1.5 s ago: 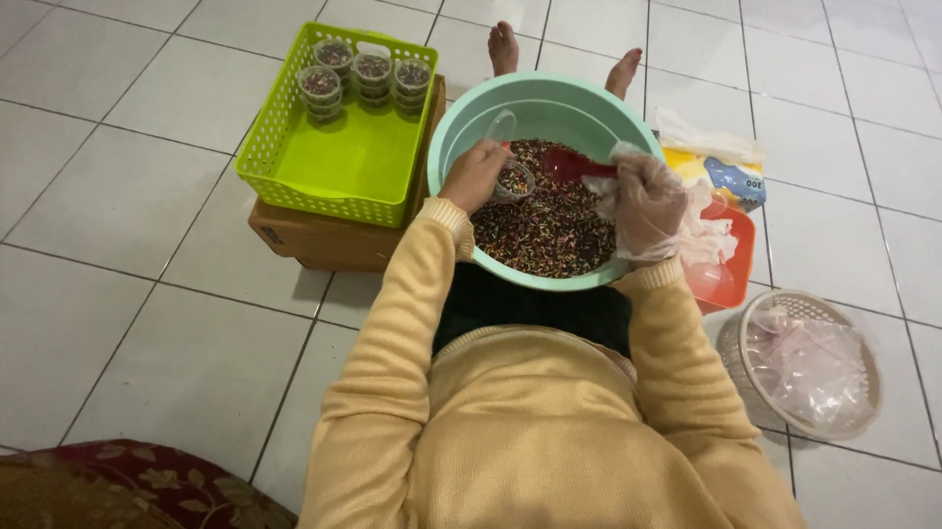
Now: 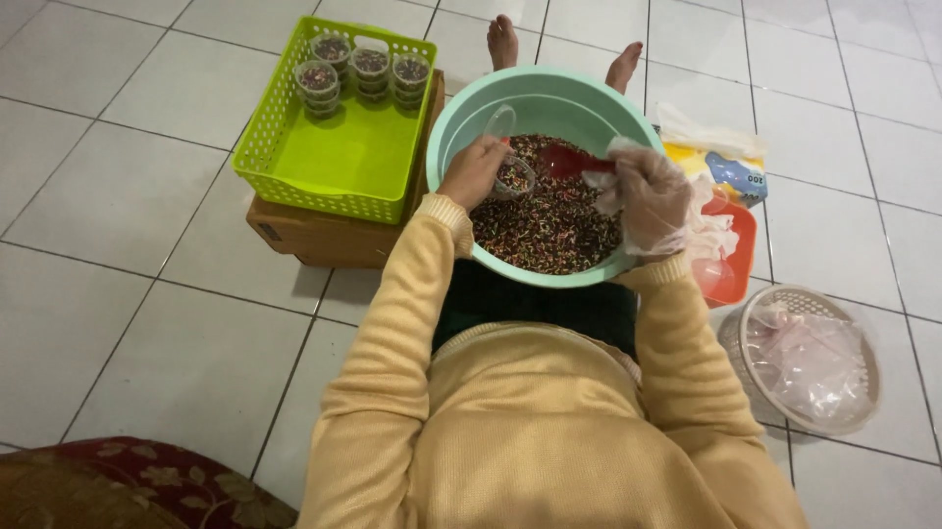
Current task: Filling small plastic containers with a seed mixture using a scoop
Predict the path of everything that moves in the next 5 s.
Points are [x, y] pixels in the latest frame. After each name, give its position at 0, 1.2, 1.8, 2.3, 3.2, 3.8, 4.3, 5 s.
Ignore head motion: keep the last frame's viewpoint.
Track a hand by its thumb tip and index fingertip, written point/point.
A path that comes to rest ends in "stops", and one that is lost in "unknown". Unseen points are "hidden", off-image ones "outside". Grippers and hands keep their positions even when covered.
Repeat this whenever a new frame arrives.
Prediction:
dark red plastic scoop: [571, 160] [572, 179] [567, 183] [575, 158] [563, 182] [570, 155] [572, 171] [573, 166]
right hand: [619, 156]/[608, 145] [590, 173]/[580, 161] [605, 165]/[592, 159] [632, 158]/[617, 150] [595, 174]/[584, 167] [611, 150]/[595, 147] [595, 156]/[583, 159] [621, 152]/[608, 144]

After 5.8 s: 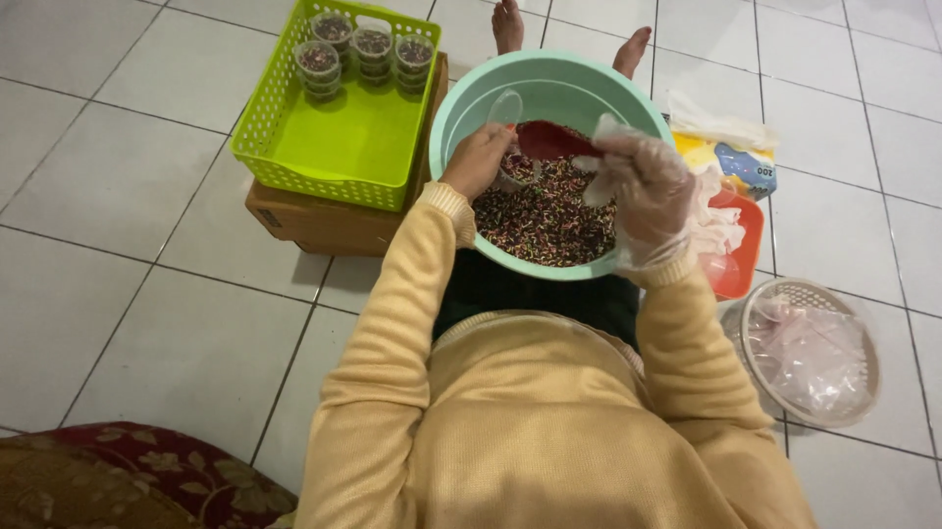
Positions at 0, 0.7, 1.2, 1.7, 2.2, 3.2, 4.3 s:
dark red plastic scoop: [556, 143] [569, 172] [579, 162] [570, 139] [569, 171] stops
right hand: [613, 146]/[594, 146] [601, 163]/[589, 150] [631, 153]/[620, 142] [613, 139]/[602, 135] [593, 166]/[581, 156] [605, 158]/[596, 157] [586, 169]/[572, 160]

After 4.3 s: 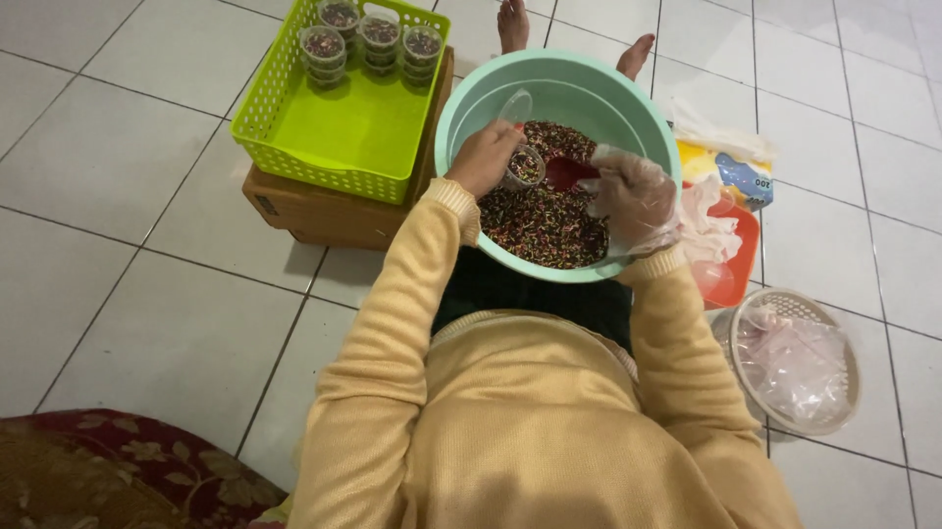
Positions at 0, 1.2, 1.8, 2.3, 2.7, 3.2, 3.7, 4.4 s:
dark red plastic scoop: [574, 172] [554, 156] [571, 173] [573, 173] [583, 150] [579, 164] [576, 171] [572, 153]
right hand: [592, 170]/[579, 161] [614, 153]/[597, 144] [596, 173]/[585, 163] [622, 158]/[611, 154] [634, 144]/[615, 142] [610, 159]/[601, 150] [602, 164]/[596, 158] [625, 152]/[608, 145]

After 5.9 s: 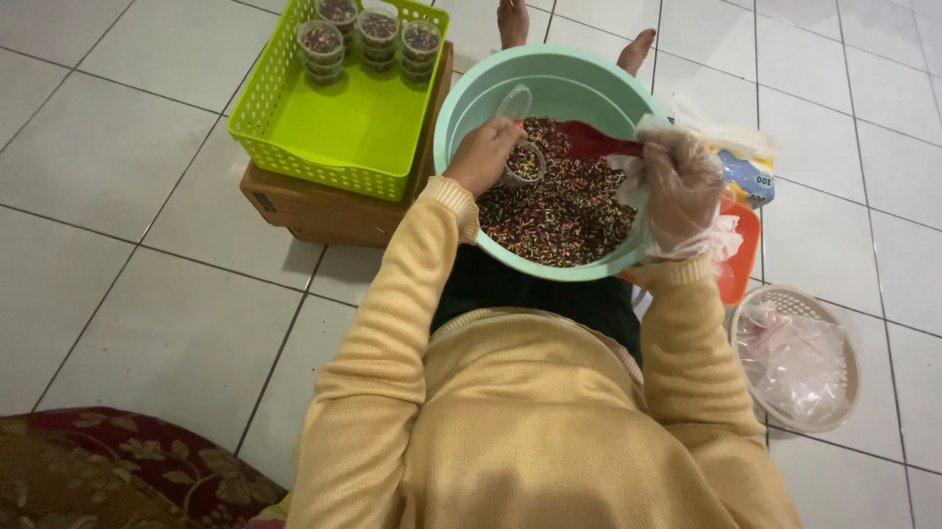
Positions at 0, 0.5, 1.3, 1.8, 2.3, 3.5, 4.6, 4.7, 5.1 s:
dark red plastic scoop: [593, 143] [558, 156] [572, 173] [586, 146] [581, 167] [566, 145] [584, 164] [590, 160] [593, 133]
small clear cup with hinged lid: [524, 163] [522, 165] [522, 162] [524, 162] [524, 163] [524, 165] [520, 142] [517, 143] [524, 148]
left hand: [524, 129]/[522, 144] [524, 129]/[522, 142] [524, 125]/[521, 141] [526, 123]/[523, 144] [525, 126]/[521, 143] [528, 125]/[526, 134] [514, 99]/[514, 109] [517, 99]/[517, 109] [527, 113]/[532, 121]
right hand: [644, 141]/[636, 132] [617, 157]/[601, 146] [606, 161]/[597, 154] [637, 145]/[626, 129] [618, 155]/[604, 160] [628, 146]/[613, 136] [621, 149]/[612, 142] [635, 145]/[623, 139] [620, 134]/[624, 123]

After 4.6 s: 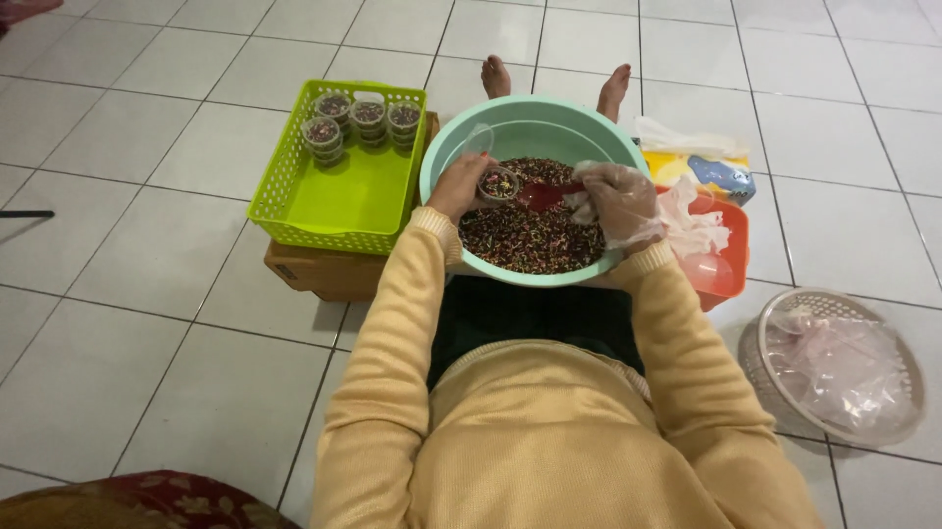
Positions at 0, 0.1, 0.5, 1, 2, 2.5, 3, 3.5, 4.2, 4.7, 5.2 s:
dark red plastic scoop: [549, 194] [551, 190] [534, 165] [541, 197] stops
small clear cup with hinged lid: [499, 187] [497, 187] [501, 190] [503, 175] [548, 309] [531, 290] [533, 290] [544, 311] [545, 326] [492, 268] [364, 119]
left hand: [485, 151]/[490, 160] [488, 150]/[492, 159] [496, 160]/[505, 167] [491, 148]/[500, 145] [545, 327]/[561, 260] [537, 301]/[537, 258] [540, 290]/[536, 276] [542, 306]/[531, 299] [554, 330]/[542, 301] [485, 255]/[492, 237] [357, 118]/[356, 119]
right hand: [579, 176]/[570, 172] [588, 170]/[578, 167] [557, 162]/[558, 152] [574, 196]/[572, 177] [554, 341]/[538, 295] [543, 299]/[541, 278] [545, 290]/[549, 268] [556, 285]/[551, 285] [539, 289]/[550, 304] [574, 269]/[555, 271] [598, 254]/[578, 274]

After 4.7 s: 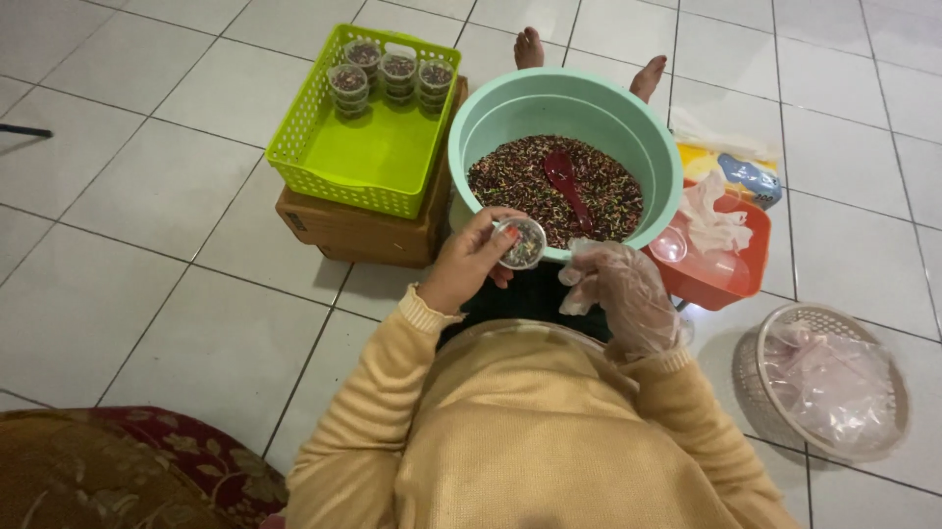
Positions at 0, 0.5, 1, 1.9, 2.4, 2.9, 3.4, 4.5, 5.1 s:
small clear cup with hinged lid: [518, 242] [403, 70] [393, 120] [397, 110] [396, 99] stops
small clear cup with hinged lid: [718, 267] [718, 267] [718, 267] [718, 267] [718, 267] [718, 267] [718, 267] [718, 267] [764, 219]
left hand: [513, 228]/[521, 211] [396, 68]/[394, 69] [384, 105]/[369, 106] [393, 133]/[408, 129] [393, 105]/[405, 96] [574, 186]/[568, 176] [566, 193]/[556, 180] [583, 197]/[569, 187] [601, 183]/[600, 167]
right hand: [602, 253]/[580, 254] [630, 241]/[605, 259] [635, 251]/[615, 264] [638, 230]/[623, 251] [670, 217]/[642, 226] [670, 244]/[660, 229] [828, 252]/[834, 245] [769, 209]/[778, 210] [798, 217]/[803, 217]

